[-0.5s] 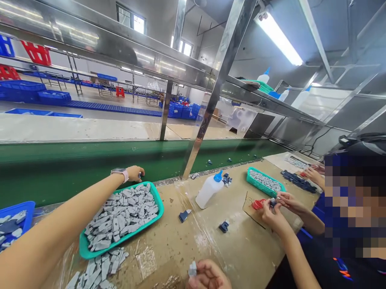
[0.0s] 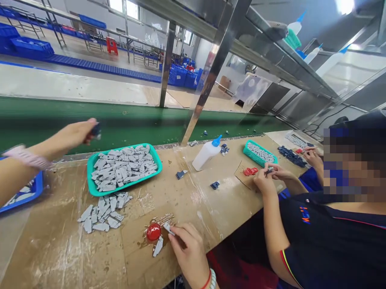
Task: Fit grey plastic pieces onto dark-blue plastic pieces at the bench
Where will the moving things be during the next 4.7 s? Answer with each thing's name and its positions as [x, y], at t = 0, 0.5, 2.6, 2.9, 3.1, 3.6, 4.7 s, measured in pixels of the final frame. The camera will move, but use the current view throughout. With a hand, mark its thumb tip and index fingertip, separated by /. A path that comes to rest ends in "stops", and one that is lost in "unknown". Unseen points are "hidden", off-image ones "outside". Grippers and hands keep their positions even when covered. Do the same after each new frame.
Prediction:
grey plastic piece: [168, 228] [173, 219] hidden hidden hidden hidden hidden
dark-blue plastic piece: [123, 172] [88, 265] hidden hidden hidden hidden hidden
grey plastic piece: hidden hidden [173, 175] [185, 205] [183, 205] [170, 225] [131, 239]
dark-blue plastic piece: [181, 174] [181, 174] [181, 174] [181, 174] [181, 174] [179, 175] [123, 239]
right hand: [173, 234]/[167, 230] [175, 223]/[172, 221] [178, 182]/[168, 183] [186, 205]/[183, 199] [186, 208]/[184, 208] [175, 231]/[170, 227] [137, 249]/[129, 249]

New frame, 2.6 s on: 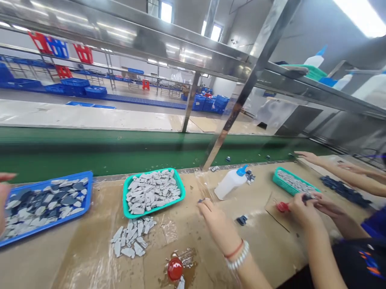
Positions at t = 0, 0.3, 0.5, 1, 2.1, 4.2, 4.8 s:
grey plastic piece: [200, 201] [212, 238] [211, 238] [198, 260] [166, 268] hidden hidden
dark-blue plastic piece: [205, 200] [205, 200] [205, 200] [204, 201] [157, 266] hidden hidden
grey plastic piece: hidden hidden hidden hidden hidden [168, 178] [194, 264]
dark-blue plastic piece: hidden hidden hidden hidden hidden [148, 161] [142, 191]
right hand: [205, 210]/[195, 209] [214, 239]/[210, 230] [214, 242]/[211, 242] [203, 270]/[198, 263] [171, 282]/[166, 279] [169, 180]/[168, 178] [201, 274]/[193, 265]

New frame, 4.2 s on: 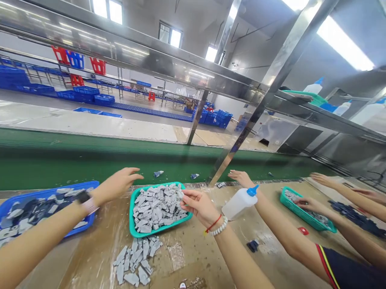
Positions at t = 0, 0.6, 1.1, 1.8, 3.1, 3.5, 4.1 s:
grey plastic piece: [180, 194] outside outside outside hidden hidden hidden
dark-blue plastic piece: [158, 173] [154, 207] [145, 287] hidden hidden hidden hidden
grey plastic piece: hidden hidden hidden hidden [185, 213] [216, 284] outside
dark-blue plastic piece: [194, 176] [194, 176] [194, 176] [194, 176] [194, 176] [149, 171] [146, 268]
left hand: [135, 183]/[140, 177] [153, 167]/[148, 168] outside/[144, 286] outside [122, 188]/[128, 182] [148, 174]/[148, 173] [129, 279]/[133, 276]
right hand: [183, 196]/[178, 194] outside outside outside [188, 215]/[185, 213] outside/[215, 288] outside

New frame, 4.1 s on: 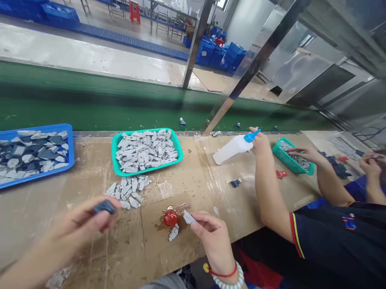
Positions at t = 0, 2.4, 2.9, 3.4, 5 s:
grey plastic piece: hidden [183, 183] [186, 218] [185, 208] hidden
dark-blue plastic piece: [182, 122] [182, 122] [121, 110] [73, 190] hidden
left hand: [105, 210]/[113, 207] [115, 121]/[121, 117] [128, 109]/[120, 111] [100, 192]/[85, 197] unknown
right hand: [189, 224]/[191, 218] [183, 189]/[181, 181] [190, 225]/[182, 219] [189, 213]/[187, 207] [152, 145]/[160, 155]

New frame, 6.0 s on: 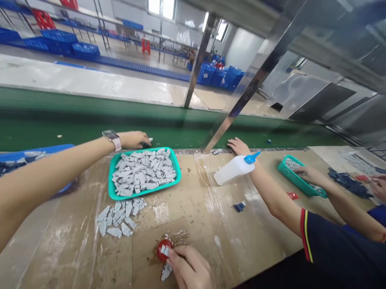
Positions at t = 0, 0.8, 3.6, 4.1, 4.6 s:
dark-blue plastic piece: [147, 142] [25, 186] hidden hidden hidden
grey plastic piece: hidden hidden [172, 202] [181, 251] [186, 244]
dark-blue plastic piece: hidden [197, 150] [197, 150] [129, 137] [67, 279]
left hand: [143, 147]/[152, 146] [83, 168]/[88, 163] [141, 144]/[146, 141] [135, 133]/[129, 130] [84, 267]/[102, 238]

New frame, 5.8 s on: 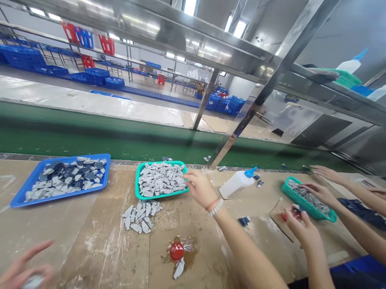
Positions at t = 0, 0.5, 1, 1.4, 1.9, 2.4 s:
grey plastic piece: hidden hidden [191, 215] [199, 244] [204, 237] [178, 232]
dark-blue plastic piece: [166, 159] [166, 159] [166, 159] [163, 153] [161, 183] [158, 235]
right hand: [184, 183]/[177, 180] [177, 169]/[178, 168] [195, 221]/[193, 219] [205, 254]/[200, 249] [208, 243]/[205, 241] [187, 242]/[183, 238]

